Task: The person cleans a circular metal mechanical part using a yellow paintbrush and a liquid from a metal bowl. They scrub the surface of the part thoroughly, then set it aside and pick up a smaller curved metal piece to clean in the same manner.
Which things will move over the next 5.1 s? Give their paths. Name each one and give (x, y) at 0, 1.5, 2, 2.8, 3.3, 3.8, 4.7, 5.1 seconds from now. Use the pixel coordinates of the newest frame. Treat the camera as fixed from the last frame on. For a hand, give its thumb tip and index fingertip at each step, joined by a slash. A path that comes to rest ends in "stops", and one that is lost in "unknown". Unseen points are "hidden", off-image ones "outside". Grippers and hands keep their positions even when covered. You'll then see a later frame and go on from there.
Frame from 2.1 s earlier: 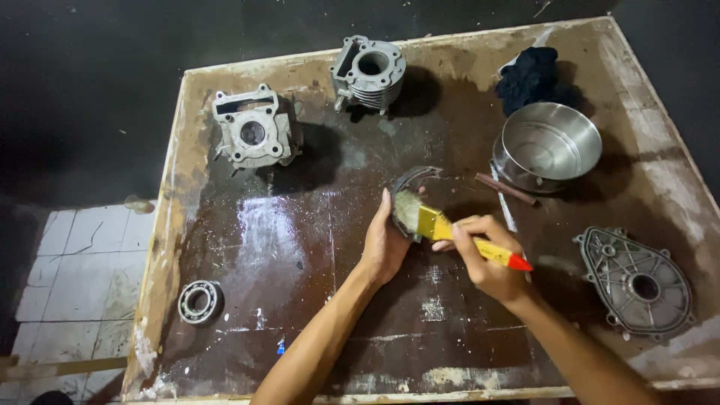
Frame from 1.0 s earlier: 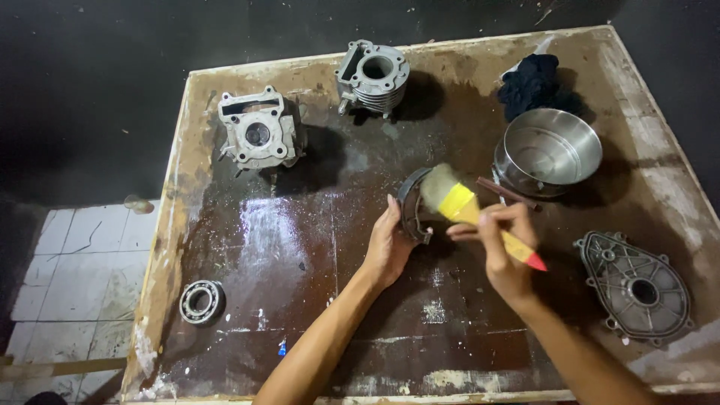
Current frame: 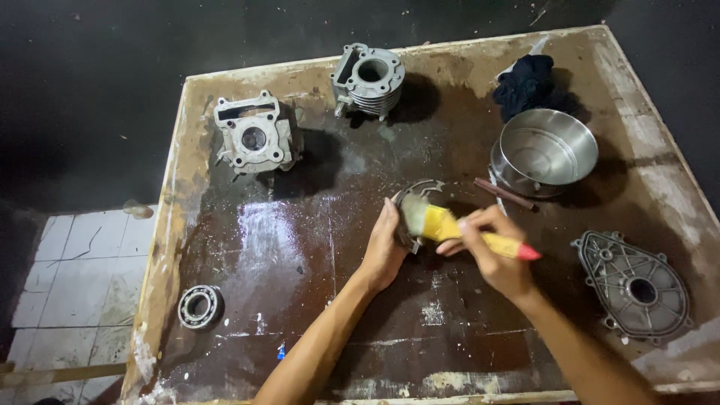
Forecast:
yellow paintbrush with red tip: (464, 231) (470, 222) (458, 234) (473, 221) (475, 223) (582, 124) (477, 192) (460, 225)
left hand: (384, 202)/(411, 192) (393, 203)/(415, 200) (392, 202)/(417, 197) (394, 204)/(421, 205) (396, 204)/(422, 207) (390, 199)/(416, 198) stops
right hand: (459, 234)/(460, 235) (465, 226)/(466, 228) (463, 230)/(464, 231) (483, 214)/(481, 217) (471, 220)/(471, 223) (576, 116)/(586, 125) (476, 184)/(476, 194) (461, 214)/(461, 221)

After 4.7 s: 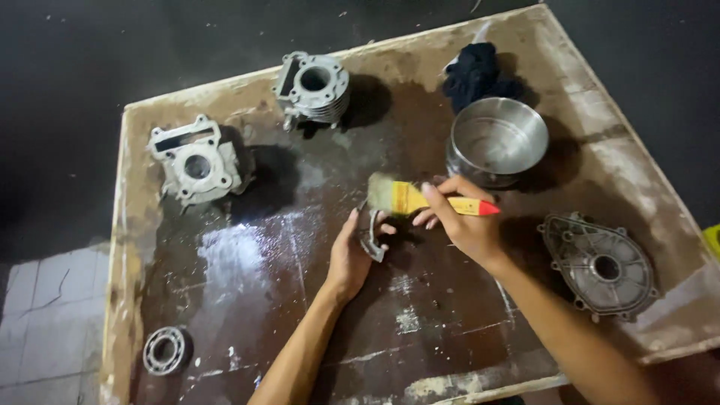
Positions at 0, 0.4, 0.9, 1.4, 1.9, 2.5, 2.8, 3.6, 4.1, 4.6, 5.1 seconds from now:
yellow paintbrush with red tip: (431, 200) (419, 234) (440, 218) (426, 235) (424, 231) (425, 228) (418, 241) (433, 219) (406, 258) (430, 226) (410, 251)
right hand: (429, 192)/(431, 201) (418, 223)/(420, 229) (433, 215)/(436, 220) (421, 233)/(420, 235) (426, 224)/(426, 227) (421, 228)/(423, 229) (418, 234)/(419, 231) (421, 234)/(424, 233) (412, 258)/(412, 254) (425, 233)/(425, 231) (412, 251)/(412, 248)

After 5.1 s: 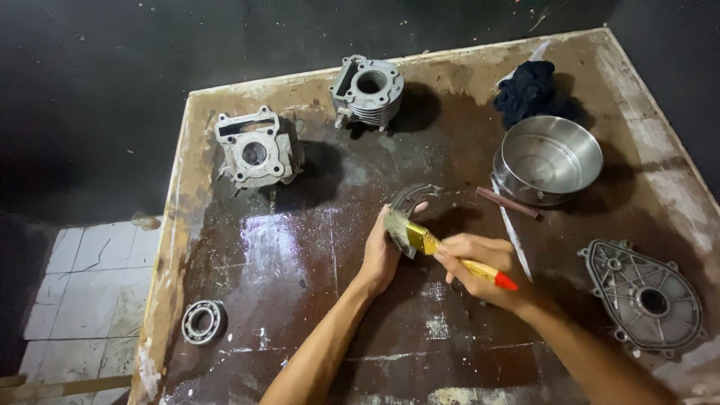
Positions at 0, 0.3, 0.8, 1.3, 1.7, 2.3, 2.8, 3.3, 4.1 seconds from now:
yellow paintbrush with red tip: (444, 251) (449, 246) (444, 247) (451, 233) (445, 245) (445, 243) (446, 237) (464, 221) (447, 242)
right hand: (447, 251)/(447, 248) (449, 248)/(450, 245) (437, 260)/(442, 253) (452, 243)/(453, 235) (445, 254)/(447, 248) (445, 258)/(446, 248) (444, 245)/(446, 238) (452, 230)/(457, 225) (446, 246)/(446, 239)

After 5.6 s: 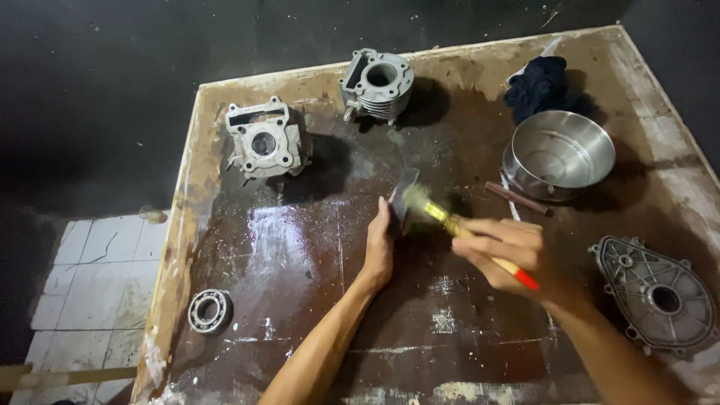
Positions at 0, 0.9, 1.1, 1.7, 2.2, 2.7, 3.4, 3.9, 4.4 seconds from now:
yellow paintbrush with red tip: (465, 233) (461, 237) (448, 249) (446, 251) (454, 252) (470, 238) (537, 230) (660, 197) (654, 202)
curved metal brake shoe: (401, 200) (404, 199) (402, 198) (402, 201) (406, 203) (403, 203) (444, 206) (570, 178) (577, 167)
left hand: (385, 200)/(410, 207) (380, 207)/(399, 217) (375, 209)/(403, 208) (372, 208)/(393, 194) (378, 206)/(404, 228) (407, 213)/(417, 214) (458, 218)/(454, 221) (592, 187)/(577, 185) (582, 181)/(574, 173)
right hand: (459, 253)/(457, 242) (455, 259)/(451, 251) (448, 266)/(444, 260) (448, 266)/(444, 260) (453, 261)/(454, 254) (468, 239)/(469, 232) (576, 236)/(573, 227) (704, 198)/(703, 196) (688, 204)/(696, 205)

